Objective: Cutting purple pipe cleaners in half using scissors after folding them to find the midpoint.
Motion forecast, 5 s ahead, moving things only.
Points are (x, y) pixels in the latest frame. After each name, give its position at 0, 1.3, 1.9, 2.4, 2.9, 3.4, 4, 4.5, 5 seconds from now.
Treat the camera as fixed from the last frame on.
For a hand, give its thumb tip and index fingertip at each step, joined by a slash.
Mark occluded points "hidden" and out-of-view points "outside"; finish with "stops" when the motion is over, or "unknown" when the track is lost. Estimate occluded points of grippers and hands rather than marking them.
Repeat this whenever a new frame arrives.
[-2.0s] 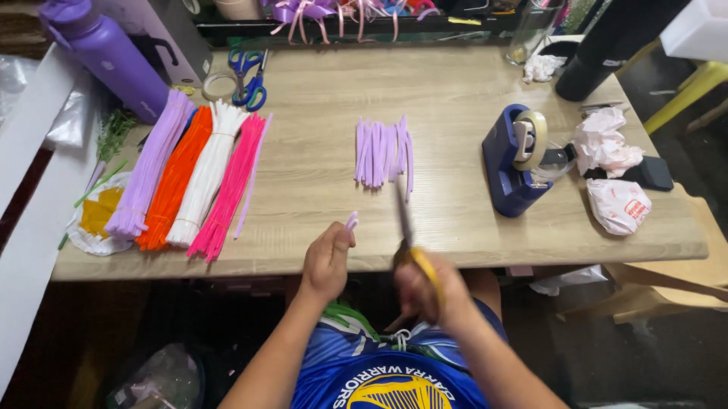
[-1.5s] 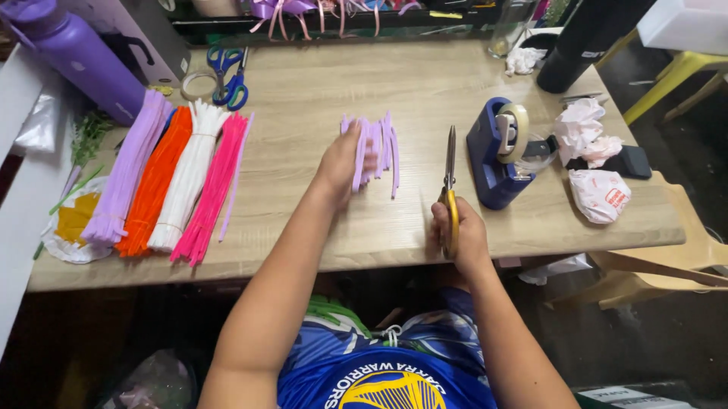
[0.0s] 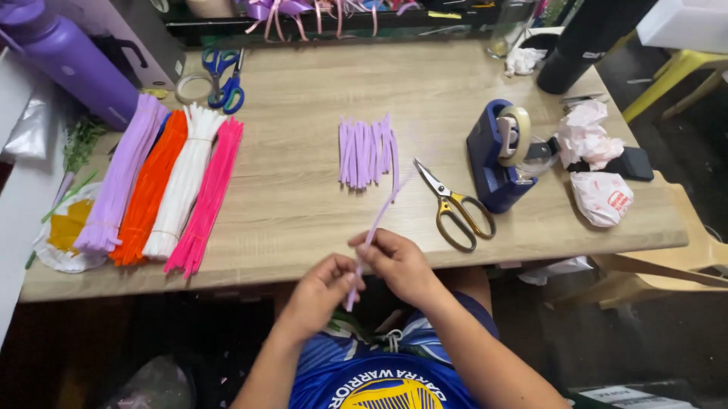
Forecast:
yellow-handled scissors: (450, 202) (450, 202) (450, 202) (450, 202) (450, 202) (450, 202) (450, 202) (448, 200) (429, 218)
long purple pipe cleaner: (371, 236) (360, 263) (372, 293) (358, 242) (353, 235) (352, 232) (355, 275) (335, 252) (330, 252)
left hand: (354, 277)/(356, 274) (312, 246)/(316, 227) (352, 252)/(351, 240) (310, 218)/(309, 214) (300, 214)/(301, 214) (297, 216)/(299, 217) (343, 263)/(334, 227) (335, 241)/(355, 249) (320, 233)/(344, 251)
right hand: (361, 248)/(353, 246) (412, 230)/(396, 219) (361, 265)/(358, 252) (389, 253)/(386, 234) (390, 253)/(392, 236) (394, 246)/(394, 235) (384, 266)/(379, 259) (451, 226)/(467, 206) (433, 238)/(424, 234)

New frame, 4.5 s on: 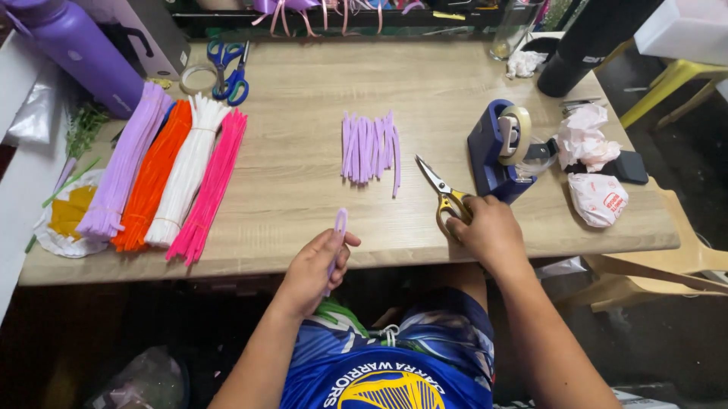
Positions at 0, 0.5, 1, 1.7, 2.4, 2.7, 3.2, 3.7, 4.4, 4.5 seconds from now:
yellow-handled scissors: (448, 195) (429, 212) (376, 291) (372, 271) (459, 187) (466, 186) (448, 173) (436, 167) stops
long purple pipe cleaner: (338, 241) (333, 242) (327, 229) (347, 232) (340, 187) hidden hidden hidden hidden hidden
left hand: (337, 232)/(356, 241) (322, 224)/(345, 242) (316, 226)/(331, 250) (339, 240)/(343, 260) (332, 160)/(347, 167) (357, 104)/(353, 109) (389, 194)/(350, 142) (394, 195)/(353, 143) (379, 183)/(356, 143) (380, 183)/(359, 143)
right hand: (450, 221)/(466, 203) (432, 232)/(423, 228) (397, 307)/(371, 317) (382, 287)/(359, 292) (442, 194)/(449, 207) (447, 193)/(451, 204) (438, 189)/(453, 194) (422, 174)/(437, 174) (410, 179)/(414, 178) (417, 177)/(419, 168)

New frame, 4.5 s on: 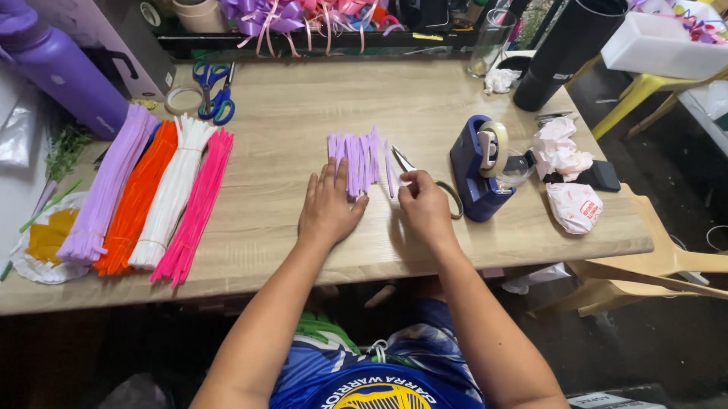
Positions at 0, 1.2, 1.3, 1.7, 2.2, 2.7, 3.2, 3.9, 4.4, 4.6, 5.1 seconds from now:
short purple pipe cleaner piece: hidden (368, 195) (369, 199) (359, 210) (356, 204) (355, 208) (354, 204) (368, 240) stops
left hand: (368, 198)/(346, 160) (343, 194)/(339, 174) (345, 197)/(344, 180) (320, 193)/(324, 184) (323, 207)/(322, 199) (321, 209)/(321, 198) (313, 204)/(314, 200) (355, 223)/(357, 216) stops
right hand: (403, 192)/(405, 183) (393, 222)/(390, 215) (391, 225)/(388, 216) (397, 203)/(392, 195) (402, 199)/(395, 192) (400, 201)/(392, 198) (397, 203)/(391, 199) (362, 225)/(364, 219) stops

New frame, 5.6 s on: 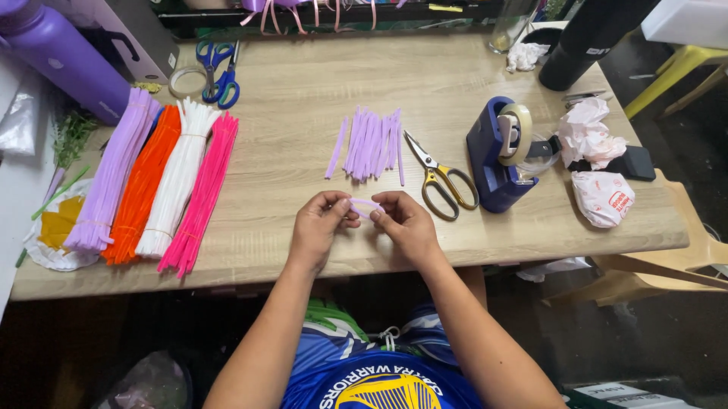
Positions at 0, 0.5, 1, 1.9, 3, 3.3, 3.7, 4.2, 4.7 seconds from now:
short purple pipe cleaner piece: (365, 207) (363, 204) (363, 203) (365, 205) (299, 182) (310, 192) (327, 207) (350, 227) (344, 243)
short purple pipe cleaner piece: (337, 149) (337, 149) (337, 149) (337, 149) (337, 149) (342, 143) (338, 140) (394, 198) (386, 218)
left hand: (346, 202)/(348, 196) (341, 199)/(343, 196) (342, 200)/(343, 197) (345, 202)/(347, 199) (294, 150)/(293, 153) (341, 169)/(330, 169) (326, 164)/(323, 162) (368, 223)/(371, 212) (362, 241)/(362, 237)
right hand: (373, 213)/(375, 198) (369, 219)/(377, 199) (371, 216)/(381, 196) (376, 212)/(380, 197) (390, 208)/(392, 186) (389, 209)/(388, 190) (386, 210)/(384, 194) (401, 197)/(393, 190) (410, 198)/(406, 191)

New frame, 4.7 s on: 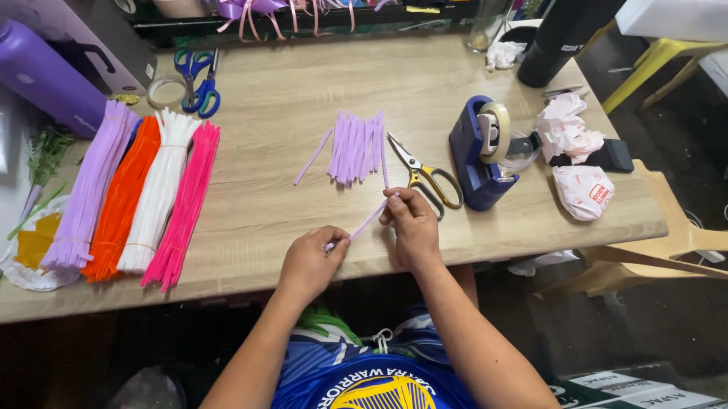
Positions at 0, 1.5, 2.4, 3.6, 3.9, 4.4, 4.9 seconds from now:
short purple pipe cleaner piece: (330, 245) (329, 214) (307, 207) (311, 219) (313, 236) hidden hidden
short purple pipe cleaner piece: (370, 218) (358, 232) (348, 207) (355, 209) (334, 206) (277, 175) (300, 200)
short purple pipe cleaner piece: (314, 157) (314, 157) (314, 157) (314, 157) (314, 157) (315, 156) (325, 179)
left hand: (348, 242)/(348, 238) (353, 213)/(355, 207) (329, 196)/(332, 193) (332, 202)/(332, 202) (312, 197)/(312, 196) (296, 169)/(285, 164) (314, 199)/(318, 196)
right hand: (394, 197)/(389, 190) (363, 220)/(363, 210) (362, 216)/(365, 199) (361, 217)/(368, 195) (371, 219)/(376, 184) (375, 215)/(372, 189) (367, 212)/(363, 196)

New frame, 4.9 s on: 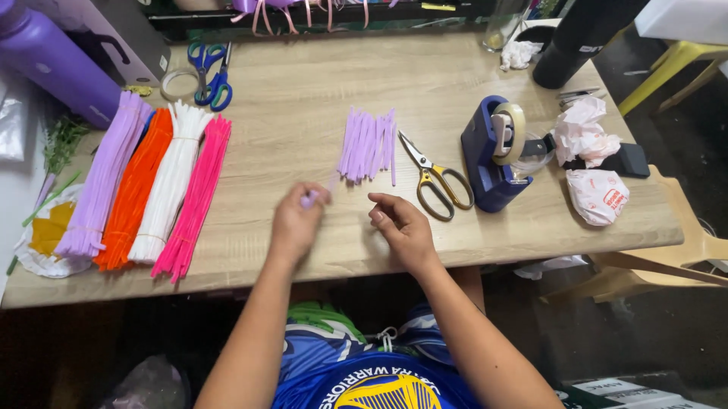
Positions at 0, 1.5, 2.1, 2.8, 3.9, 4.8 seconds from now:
short purple pipe cleaner piece: (308, 200) (341, 257) (327, 250) (330, 255) (343, 222) (342, 210)
short purple pipe cleaner piece: (333, 180) (380, 228) (375, 226) (381, 223) (374, 236) (372, 230)
left hand: (322, 199)/(326, 196) (353, 255)/(354, 250) (346, 248)/(345, 241) (351, 251)/(349, 245) (368, 224)/(366, 213) (364, 211)/(364, 205)
right hand: (375, 213)/(372, 197) (410, 198)/(401, 196) (404, 199)/(402, 189) (415, 199)/(415, 192) (372, 224)/(376, 212) (370, 222)/(375, 213)

